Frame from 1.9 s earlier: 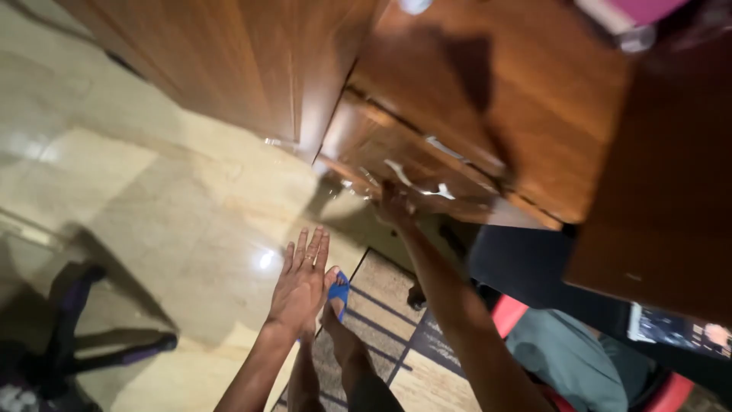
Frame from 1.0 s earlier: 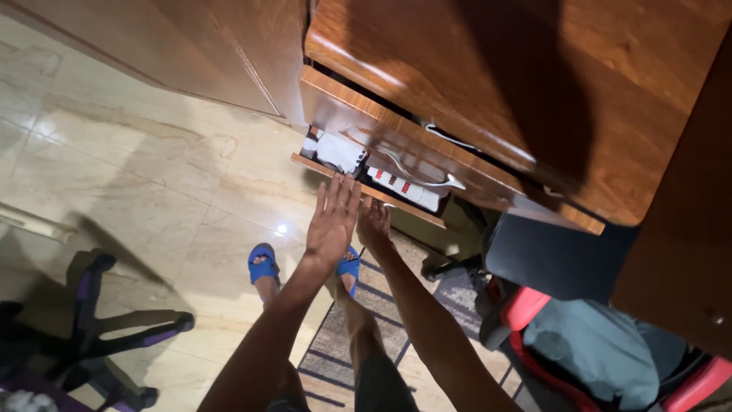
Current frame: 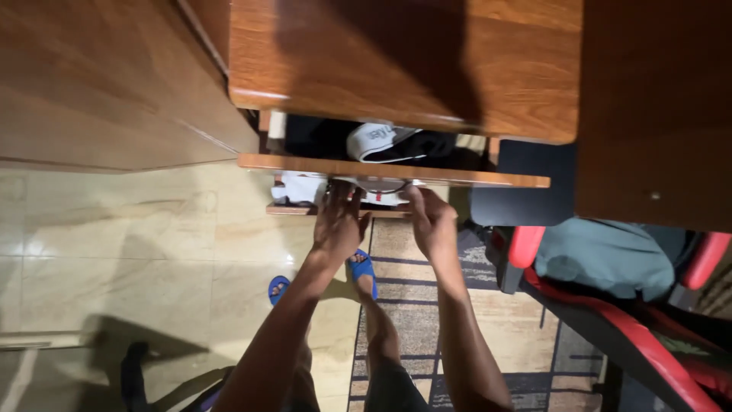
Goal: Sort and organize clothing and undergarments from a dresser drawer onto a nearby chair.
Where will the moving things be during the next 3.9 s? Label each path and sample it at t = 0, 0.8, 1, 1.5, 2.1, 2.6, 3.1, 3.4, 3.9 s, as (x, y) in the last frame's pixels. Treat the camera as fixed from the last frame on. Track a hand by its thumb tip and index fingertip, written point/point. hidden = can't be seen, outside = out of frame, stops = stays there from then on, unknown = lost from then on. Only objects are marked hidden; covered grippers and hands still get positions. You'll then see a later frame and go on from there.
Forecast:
red and black gaming chair: (618, 280) (618, 280) (618, 280) (618, 280) (609, 296) (651, 359) (665, 393) (592, 335) (580, 340)
left hand: (370, 209)/(355, 181) (338, 210)/(336, 196) (336, 222)/(341, 202) (438, 264)/(443, 227) (568, 330)/(594, 304) (578, 365)/(590, 366) (551, 385)/(567, 379) (462, 280)/(483, 269) (456, 343)/(474, 327)
right hand: (411, 192)/(406, 193) (396, 179)/(382, 180) (394, 171)/(378, 172) (504, 271)/(502, 267) (699, 395)/outside outside outside (488, 333)/(518, 314) (488, 380)/(499, 365)

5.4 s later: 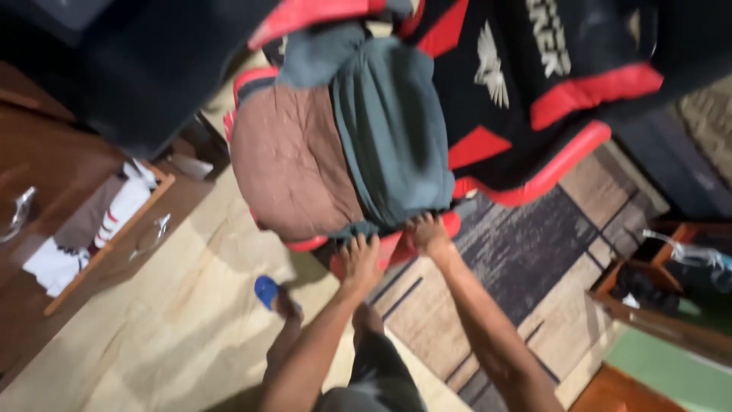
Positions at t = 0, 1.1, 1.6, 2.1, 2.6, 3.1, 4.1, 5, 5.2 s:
narrow wooden drawer: (103, 233) (103, 233) (103, 233) (96, 214) (117, 205) (122, 217) (87, 235) (107, 222) (107, 222)
wide wooden drawer: (17, 172) (17, 172) (17, 172) (17, 172) (17, 172) (17, 172) outside outside outside
red and black gaming chair: (417, 126) (416, 95) (417, 74) stops
left hand: (380, 262)/(373, 229) (360, 249)/(349, 214) (52, 286)/(23, 283) (27, 278)/(8, 282) (15, 276)/outside (21, 283)/(16, 291) outside (62, 271)/(43, 256) (52, 282)/(28, 271)
right hand: (407, 243)/(399, 211) (399, 209)/(405, 193) (193, 208)/(188, 192) (123, 176)/(112, 150) (153, 139)/(144, 120) (131, 165)/(147, 156) (59, 236)/(66, 227) (47, 204)/(60, 188) (54, 219)/(78, 211)

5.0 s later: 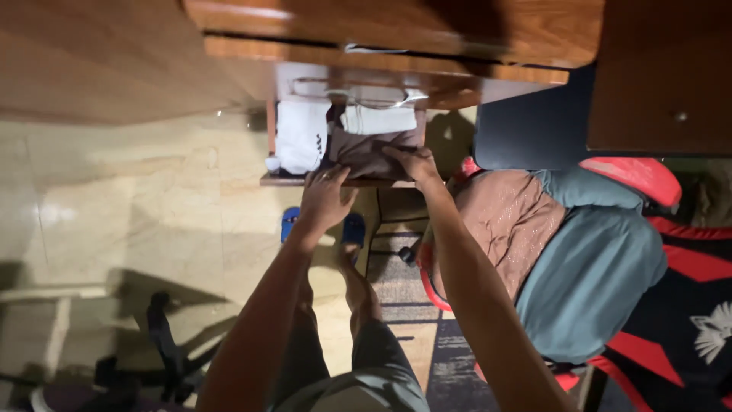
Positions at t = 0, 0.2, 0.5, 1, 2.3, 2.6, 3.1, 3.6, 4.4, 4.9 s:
narrow wooden drawer: (345, 160) (345, 160) (345, 160) (345, 160) (368, 161) (356, 162) (375, 165) stops
wide wooden drawer: (383, 62) (383, 62) (383, 62) (383, 62) (383, 62) (383, 62) (383, 62) (417, 74) (425, 66) (442, 68)
folded brown and white towels: (372, 154) (383, 169) (445, 222) (628, 271) (510, 243) stops
cream and red bra bundle: hidden hidden hidden hidden hidden hidden hidden hidden (405, 133) (393, 154)
white cloth with black bra: (377, 119) (377, 119) (377, 119) (377, 119) (377, 119) (377, 119) (377, 119) (397, 138) (451, 118) (451, 118)
left hand: (355, 196)/(348, 172) (362, 206)/(351, 182) (412, 245)/(403, 212) (504, 280)/(501, 244) (300, 185)/(301, 173) (291, 190)/(292, 186) (333, 157)/(320, 150) (396, 98)/(383, 108) (401, 98)/(382, 105) (407, 109)/(390, 114)
right hand: (390, 150)/(402, 147) (401, 172)/(404, 174) (454, 242)/(454, 236) (585, 291)/(618, 296) (420, 185)/(417, 177) (412, 190)/(410, 183) (415, 159)/(417, 145) (377, 126)/(409, 114) (415, 135)/(436, 117) (411, 139)/(415, 131)

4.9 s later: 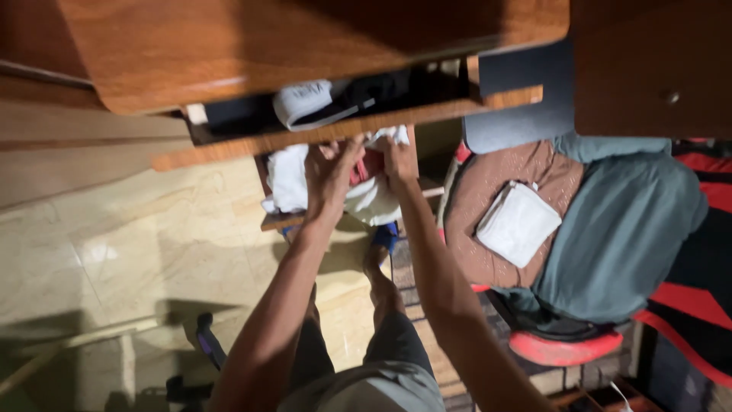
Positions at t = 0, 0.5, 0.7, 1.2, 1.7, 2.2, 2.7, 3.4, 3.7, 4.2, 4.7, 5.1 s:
wide wooden drawer: (349, 127) (369, 153) (369, 153) (369, 153) (369, 153) (369, 153) (345, 158) (323, 130) stops
cream and red bra bundle: (372, 158) (371, 157) (383, 159) (421, 195) (422, 220) (414, 189) (450, 187) (473, 223) (427, 222) (457, 216) (628, 199) (628, 199)
white cloth with black bra: (372, 201) (370, 200) (359, 195) (354, 161) (334, 173) stops
left hand: (356, 133)/(341, 140) (358, 211)/(346, 182) (345, 197)/(343, 178) (359, 180)/(326, 160) (374, 187)/(399, 148) (370, 183)/(372, 169) (354, 157)/(348, 168) (383, 170)/(375, 165) (438, 249)/(418, 195) (443, 240)/(411, 202) (461, 230)/(454, 191) (425, 210)/(423, 192)
right hand: (387, 137)/(389, 126) (394, 143)/(382, 146) (408, 159)/(399, 160) (456, 208)/(452, 208) (452, 239)/(442, 226) (436, 191)/(429, 188) (473, 195)/(475, 195) (501, 229)/(492, 232) (452, 237)/(446, 224) (483, 229)/(482, 222) (618, 222)/(645, 226) (465, 243)/(467, 232)

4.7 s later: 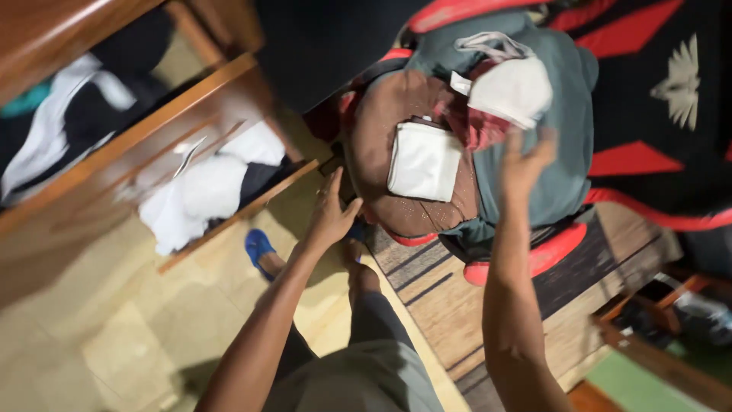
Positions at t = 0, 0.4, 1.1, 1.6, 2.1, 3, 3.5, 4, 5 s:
maroon bra: hidden hidden hidden hidden hidden (381, 222) (544, 183) (567, 93) (552, 68)
white cloth with black bra: (215, 187) (215, 187) (215, 187) (215, 187) (215, 187) (215, 187) (215, 187) (215, 187) (282, 171)
left hand: (362, 202)/(340, 167) (352, 190)/(345, 173) (312, 176)/(314, 174) (319, 171)/(319, 168) (320, 177)/(318, 174) (355, 233)/(354, 227) (493, 201)/(491, 178) (500, 183)/(495, 144) (263, 191)/(243, 170)
right hand: (512, 136)/(540, 131) (381, 211)/(380, 199) (346, 200)/(349, 191) (336, 203)/(336, 190) (336, 200)/(337, 189) (371, 236)/(391, 212) (513, 211)/(527, 192) (516, 134)/(541, 107) (310, 165)/(315, 147)

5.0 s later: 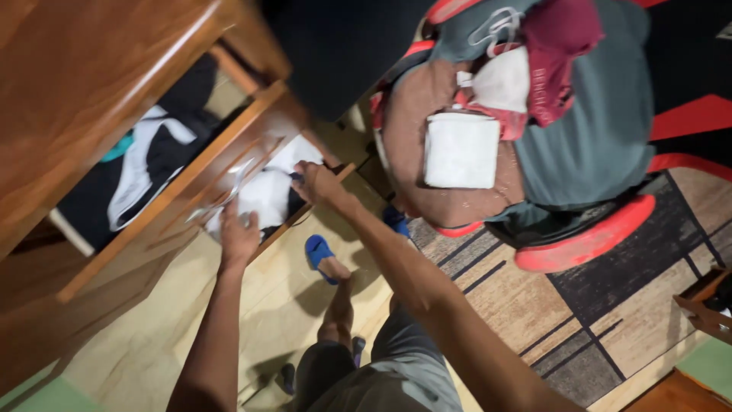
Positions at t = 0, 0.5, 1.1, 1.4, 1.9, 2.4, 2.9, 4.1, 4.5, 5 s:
wide wooden drawer: (174, 189) (174, 189) (174, 189) (174, 189) (174, 189) (174, 189) (174, 189) (166, 166) (164, 161) (117, 114)
white cloth with black bra: (267, 196) (256, 183) (493, 156) (497, 128) (483, 124) stops
folded white washcloth: (297, 153) (297, 153) (297, 153) (297, 153) (297, 153) (297, 153) (233, 136) (196, 172) (49, 192) (49, 192)
left hand: (255, 217)/(233, 199) (258, 207)/(249, 197) (378, 200)/(366, 171) (413, 200)/(405, 169) (281, 212)/(269, 196) (208, 207)/(185, 216) (218, 211)/(187, 198) (168, 184)/(186, 176) (154, 179)/(176, 171) (80, 129)/(121, 124)
right hand: (290, 185)/(295, 166) (268, 199)/(284, 172) (487, 172)/(489, 169) (483, 170)/(497, 146) (396, 191)/(402, 174) (241, 188)/(251, 172) (251, 141)/(269, 109) (262, 183)/(266, 161) (212, 139)/(231, 103) (178, 109)/(198, 66)

